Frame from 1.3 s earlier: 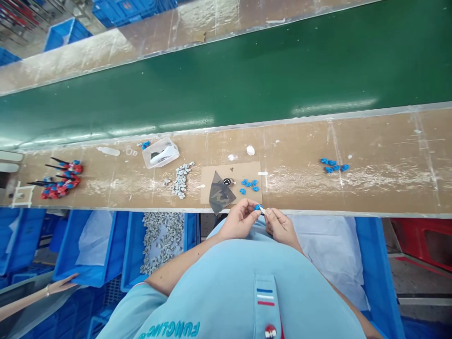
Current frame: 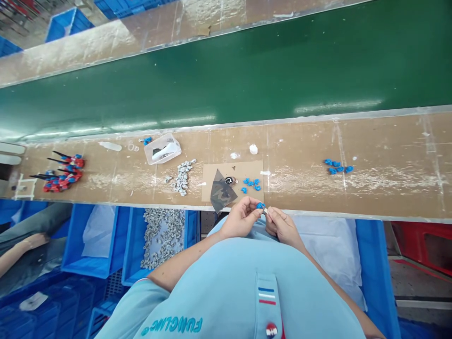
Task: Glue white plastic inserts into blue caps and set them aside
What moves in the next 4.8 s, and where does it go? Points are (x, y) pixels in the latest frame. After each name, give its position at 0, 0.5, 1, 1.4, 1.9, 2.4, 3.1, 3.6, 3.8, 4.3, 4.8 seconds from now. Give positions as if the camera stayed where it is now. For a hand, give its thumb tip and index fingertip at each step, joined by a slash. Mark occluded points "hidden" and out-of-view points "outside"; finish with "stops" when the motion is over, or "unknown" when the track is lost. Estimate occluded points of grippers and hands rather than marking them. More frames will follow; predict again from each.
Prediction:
blue plastic cap: (260, 205) (260, 203) (258, 202) (256, 203) (247, 204) (235, 208) (237, 194) (237, 181) (236, 181) (232, 180) (235, 177)
thin white scraper tool: (266, 212) (265, 209) (292, 195) (293, 192) (291, 188) (300, 187) stops
white plastic insert: hidden hidden hidden hidden hidden hidden hidden (185, 189) (190, 192) (191, 190) (199, 189)
left hand: (268, 211)/(261, 206) (267, 209)/(260, 204) (263, 208)/(255, 204) (262, 206)/(255, 204) (253, 203)/(248, 205) (237, 211)/(231, 208) (185, 196)/(187, 195) (186, 191)/(190, 187) (192, 194)/(194, 190) (193, 193)/(194, 188) (200, 192)/(202, 186)
right hand: (269, 208)/(270, 222) (268, 206)/(269, 219) (292, 196)/(288, 208) (293, 191)/(292, 192) (284, 191)/(283, 190) (235, 212)/(232, 206) (233, 195)/(239, 190) (232, 182)/(239, 180) (232, 182)/(237, 179) (230, 182)/(233, 181) (231, 178)/(237, 176)

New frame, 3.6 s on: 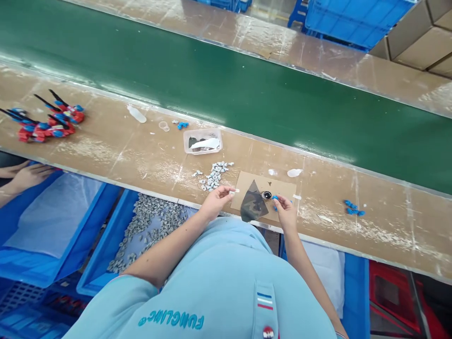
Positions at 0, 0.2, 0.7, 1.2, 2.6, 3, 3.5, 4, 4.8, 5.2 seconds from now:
blue plastic cap: (275, 198) (273, 197) (268, 195) (273, 193) (271, 204) (273, 209) (274, 215) (277, 214) (281, 206) (270, 152)
white plastic insert: (232, 193) (238, 197) (235, 195) (244, 195) (264, 204) (267, 207) (269, 216) (272, 215) (277, 207) (267, 153)
left hand: (236, 195)/(234, 192) (244, 201)/(241, 196) (242, 199)/(241, 194) (248, 201)/(249, 194) (267, 209)/(263, 208) (271, 211)/(263, 211) (272, 221)/(264, 220) (275, 219)/(264, 220) (278, 214)/(266, 214) (270, 152)/(268, 155)
right hand: (274, 198)/(274, 196) (273, 197)/(272, 195) (269, 197)/(268, 196) (274, 194)/(273, 193) (270, 209)/(267, 205) (271, 214)/(271, 213) (272, 223)/(271, 221) (272, 222)/(272, 215) (272, 217)/(270, 210) (287, 222)/(281, 220)

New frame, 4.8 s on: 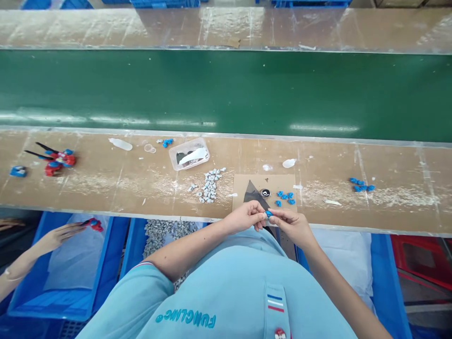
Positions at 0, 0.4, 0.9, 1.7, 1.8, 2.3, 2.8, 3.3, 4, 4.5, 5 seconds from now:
blue plastic cap: (268, 214) (257, 150) (280, 153) stops
white plastic insert: (265, 216) (254, 151) (279, 155) stops
blue plastic cap: hidden hidden hidden (290, 208) (290, 211) (299, 200) (300, 215) (277, 224) (268, 198) stops
white plastic insert: hidden hidden hidden hidden hidden (238, 193) (252, 204) (251, 225) (253, 207) stops
left hand: (273, 216)/(263, 217) (258, 148)/(257, 152) (252, 144)/(252, 138) (214, 200)/(216, 195) (214, 199)/(218, 195) (237, 195)/(239, 192) (255, 207)/(252, 202) (255, 227)/(254, 218) (254, 207)/(256, 201) stops
right hand: (268, 219)/(266, 211) (289, 218)/(284, 216) (299, 211)/(295, 212) (288, 207)/(291, 203) (287, 209)/(290, 205) (298, 204)/(297, 198) (298, 213)/(297, 207) (282, 217)/(278, 210) (274, 195)/(272, 191) stops

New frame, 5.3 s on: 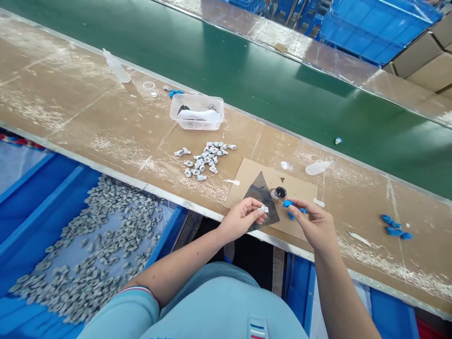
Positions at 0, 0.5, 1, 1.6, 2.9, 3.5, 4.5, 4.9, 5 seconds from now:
blue plastic cap: (287, 203) (277, 223) (279, 236) (278, 252) (266, 132) stops
white plastic insert: (265, 209) (269, 224) (272, 237) (272, 251) (262, 132) stops
blue plastic cap: hidden hidden hidden hidden (325, 215) (296, 204) (289, 201) (273, 219) (274, 221)
white plastic insert: hidden hidden hidden hidden hidden (216, 168) (256, 208) (266, 219) (266, 221)
left hand: (269, 211)/(264, 209) (277, 227)/(270, 224) (274, 236)/(271, 236) (274, 252)/(269, 263) (223, 156)/(228, 155) (217, 173)/(221, 171) (261, 210)/(256, 205) (270, 223)/(268, 215) (271, 225)/(270, 216)
right hand: (288, 206)/(284, 201) (280, 226)/(276, 220) (279, 239)/(276, 236) (279, 255)/(275, 248) (320, 216)/(318, 210) (296, 207)/(293, 199) (288, 205)/(285, 197) (276, 223)/(273, 214) (277, 225)/(272, 218)

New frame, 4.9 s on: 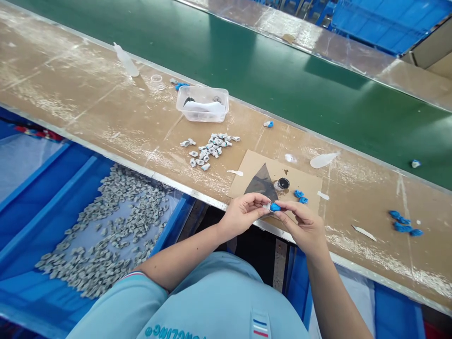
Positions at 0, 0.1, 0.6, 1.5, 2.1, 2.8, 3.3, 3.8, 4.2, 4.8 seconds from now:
blue plastic cap: (270, 124) (270, 124) (270, 124) (270, 124) (270, 124) (270, 124) (279, 115) (312, 112) stops
blue plastic cap: (275, 207) (275, 209) (281, 219) (278, 238) (269, 265) (277, 136) (284, 117) (318, 117) stops
white plastic insert: (268, 207) (267, 209) (273, 220) (272, 237) (265, 264) (273, 136) (294, 125) (317, 113) stops
left hand: (272, 212)/(270, 204) (272, 214)/(272, 205) (277, 221)/(276, 213) (275, 243)/(269, 248) (268, 271)/(251, 276) (268, 140)/(262, 149) (272, 126)/(273, 118) (284, 130)/(285, 123) (222, 171)/(222, 164) (206, 171)/(213, 168)
right hand: (278, 212)/(275, 204) (278, 214)/(274, 207) (283, 222)/(280, 215) (279, 243)/(281, 236) (268, 270)/(267, 263) (316, 219)/(311, 213) (320, 219)/(314, 214) (320, 212)/(314, 206) (303, 202)/(303, 203) (310, 209)/(308, 202)

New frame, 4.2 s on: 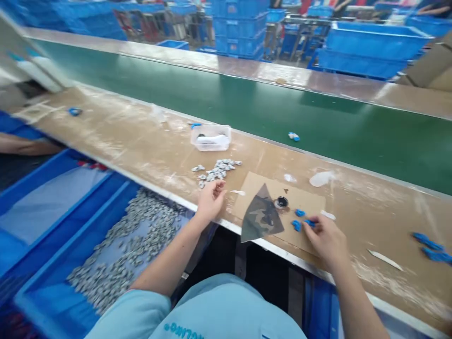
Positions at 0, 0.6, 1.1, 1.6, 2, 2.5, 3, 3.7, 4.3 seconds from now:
blue plastic cap: (309, 223) (309, 227) (289, 203) (284, 203) (289, 210) (268, 226) (270, 235) (270, 248) (261, 290)
white plastic insert: hidden (215, 188) (221, 201) (241, 211) (253, 217) (261, 226) (263, 235) (265, 247) (255, 288)
left hand: (224, 191)/(224, 184) (211, 192)/(218, 189) (223, 200)/(226, 199) (243, 211)/(245, 208) (257, 221)/(258, 214) (265, 232)/(265, 219) (265, 241)/(266, 228) (266, 252)/(270, 244) (253, 295)/(257, 299)
right hand: (303, 220)/(305, 221) (308, 226)/(308, 219) (291, 207)/(289, 200) (289, 205)/(282, 200) (288, 211)/(288, 206) (272, 231)/(266, 223) (273, 239)/(265, 232) (275, 255)/(269, 247) (265, 297)/(258, 281)

